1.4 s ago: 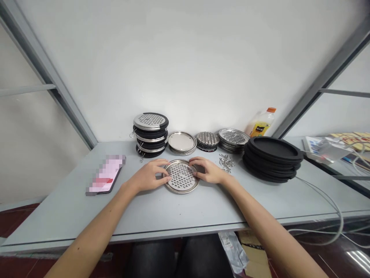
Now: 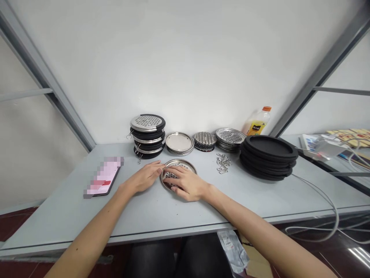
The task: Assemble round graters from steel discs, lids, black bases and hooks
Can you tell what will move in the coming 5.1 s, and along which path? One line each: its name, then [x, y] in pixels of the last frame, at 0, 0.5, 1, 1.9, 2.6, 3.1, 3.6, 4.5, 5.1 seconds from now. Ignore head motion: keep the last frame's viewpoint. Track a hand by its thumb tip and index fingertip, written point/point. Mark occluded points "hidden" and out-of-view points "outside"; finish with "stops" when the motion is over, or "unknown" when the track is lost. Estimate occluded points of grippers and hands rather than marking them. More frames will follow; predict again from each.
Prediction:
round steel tray: [179, 175] [179, 175] [178, 175] [179, 175] [178, 173] [179, 175] [179, 177] [175, 168] [175, 171]
perforated steel disc: [179, 175] [178, 175] [178, 175] [179, 175] [178, 173] [179, 175] [179, 177] [175, 168] [175, 172]
left hand: [164, 169]/[171, 166] [164, 168]/[169, 171] [164, 168]/[169, 168] [166, 191]/[166, 163] [167, 188]/[168, 163] [169, 189]/[169, 160] [169, 196]/[169, 158] [167, 177]/[169, 159] [169, 183]/[169, 165]
right hand: [173, 190]/[164, 182] [171, 192]/[167, 184] [170, 191]/[165, 184] [189, 166]/[185, 165] [186, 169]/[182, 160] [186, 167]/[181, 164] [185, 167]/[180, 167] [187, 167]/[183, 159] [188, 164]/[185, 165]

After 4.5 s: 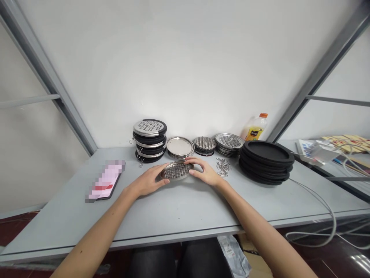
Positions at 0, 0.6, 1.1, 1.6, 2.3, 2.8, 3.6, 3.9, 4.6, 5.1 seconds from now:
left hand: [169, 180]/[170, 163] [170, 187]/[171, 169] [170, 189]/[170, 171] [170, 190]/[170, 167] [163, 167]/[168, 164] [165, 169]/[168, 164] [170, 192]/[170, 167] stops
right hand: [189, 170]/[184, 163] [189, 168]/[186, 168] [187, 171]/[184, 170] [188, 166]/[187, 171] [191, 163]/[186, 159] [189, 168]/[187, 164] [207, 150]/[205, 145] [218, 141]/[218, 140] [222, 139]/[222, 141] [217, 142]/[217, 143]

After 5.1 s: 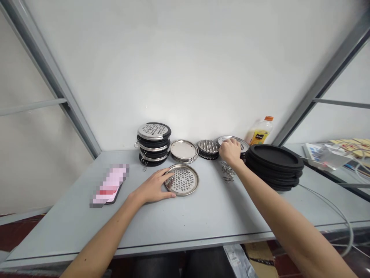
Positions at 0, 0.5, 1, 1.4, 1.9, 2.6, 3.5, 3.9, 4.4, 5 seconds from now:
perforated steel lid: [233, 144] [234, 144] [233, 143] [234, 143] [233, 143] [231, 142] [227, 144] [228, 143] [234, 138] [210, 140]
right hand: [223, 145]/[222, 147] [224, 145]/[223, 146] [223, 141]/[221, 142] [224, 145]/[223, 144] [220, 141]/[219, 141] [225, 138]/[222, 137] [214, 145]/[233, 138] [215, 143]/[229, 135] [219, 139]/[229, 133] [216, 137]/[209, 134]

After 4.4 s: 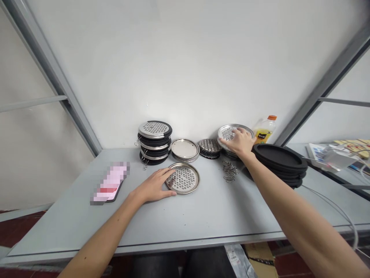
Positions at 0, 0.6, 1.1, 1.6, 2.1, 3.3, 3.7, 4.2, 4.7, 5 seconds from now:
round steel tray: [183, 178] [183, 178] [187, 183] [187, 183] [187, 183] [187, 183] [187, 183] [187, 183] [192, 184] [191, 185]
perforated steel lid: [235, 137] [212, 139] [194, 158] [188, 167] [182, 157] [184, 176] [187, 177] stops
left hand: [176, 194]/[175, 169] [176, 195]/[176, 169] [178, 181]/[166, 151] [171, 166]/[169, 158] [166, 161]/[165, 153] [175, 191]/[173, 171] [179, 192]/[176, 176] [176, 188]/[174, 172] [176, 195]/[176, 169] [177, 195]/[176, 171]
right hand: [220, 138]/[231, 132] [218, 136]/[211, 133] [215, 150]/[192, 153] [209, 153]/[182, 161] [198, 170]/[201, 144] [196, 190]/[192, 160] [202, 192]/[195, 163] stops

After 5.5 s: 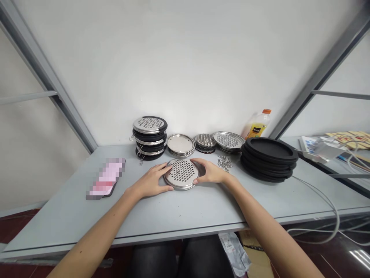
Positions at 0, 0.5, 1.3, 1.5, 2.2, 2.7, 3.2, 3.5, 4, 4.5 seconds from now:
round steel tray: [182, 177] [182, 177] [180, 176] [180, 176] [178, 175] [179, 172] [180, 169] [182, 167] [180, 161] [181, 159]
perforated steel lid: [182, 172] [183, 172] [180, 172] [181, 173] [180, 171] [180, 168] [180, 165] [181, 164] [180, 157] [180, 154]
left hand: [172, 189]/[171, 166] [174, 192]/[173, 167] [176, 192]/[177, 167] [176, 192]/[177, 168] [176, 189]/[177, 167] [174, 181]/[175, 164] [173, 176]/[177, 165] [170, 173]/[172, 159] [167, 167]/[169, 162] [166, 164]/[161, 148]
right hand: [194, 184]/[190, 160] [197, 191]/[189, 158] [194, 189]/[186, 162] [193, 189]/[187, 163] [191, 182]/[187, 163] [192, 169]/[187, 161] [191, 170]/[188, 164] [192, 170]/[191, 165] [190, 168]/[189, 159] [193, 164]/[191, 159]

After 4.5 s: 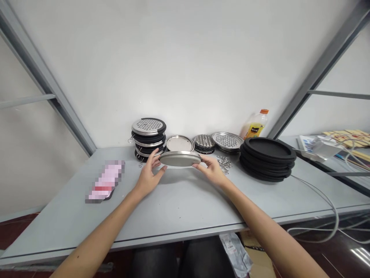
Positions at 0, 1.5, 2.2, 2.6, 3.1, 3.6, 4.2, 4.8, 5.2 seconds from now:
round steel tray: [180, 161] [181, 165] [182, 171] [183, 173] [181, 170] [180, 169] [179, 168] [179, 171] [180, 173]
perforated steel lid: [180, 155] [181, 162] [182, 167] [182, 169] [181, 166] [180, 165] [179, 164] [179, 167] [180, 169]
left hand: [166, 166]/[161, 150] [168, 170]/[165, 153] [171, 175]/[176, 166] [174, 180]/[176, 167] [170, 176]/[175, 165] [171, 175]/[172, 163] [168, 174]/[173, 164] [171, 175]/[170, 164] [172, 178]/[178, 168]
right hand: [193, 165]/[190, 160] [192, 168]/[187, 161] [188, 172]/[186, 158] [191, 171]/[186, 165] [190, 172]/[187, 157] [192, 170]/[187, 163] [188, 170]/[187, 155] [192, 170]/[185, 163] [192, 171]/[184, 165]

